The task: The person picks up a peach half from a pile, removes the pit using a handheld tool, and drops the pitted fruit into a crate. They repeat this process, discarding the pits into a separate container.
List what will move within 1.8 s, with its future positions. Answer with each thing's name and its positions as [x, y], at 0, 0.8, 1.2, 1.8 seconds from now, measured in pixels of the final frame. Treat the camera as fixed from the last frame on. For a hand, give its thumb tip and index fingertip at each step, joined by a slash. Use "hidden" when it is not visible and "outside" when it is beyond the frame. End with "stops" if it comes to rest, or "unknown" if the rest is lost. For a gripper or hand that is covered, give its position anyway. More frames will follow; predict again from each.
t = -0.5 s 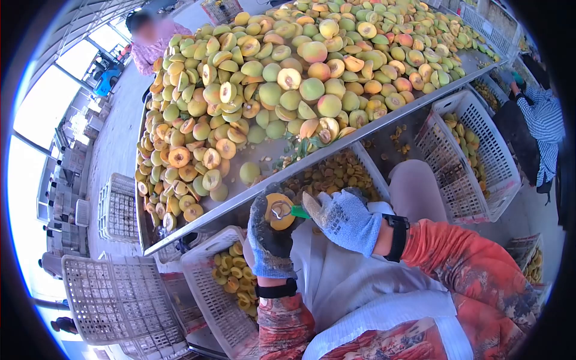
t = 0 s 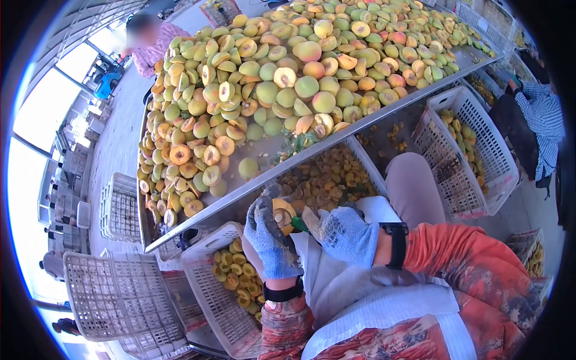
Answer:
yellow peach half: [283, 216] [291, 216] [292, 215] [295, 199]
left hand: [265, 203]/[266, 193] [283, 207]/[280, 195] [287, 206]/[281, 190] [282, 176]/[287, 172]
right hand: [320, 234]/[310, 211] [323, 235]/[316, 219] [323, 240]/[317, 226] [318, 237]/[317, 212]

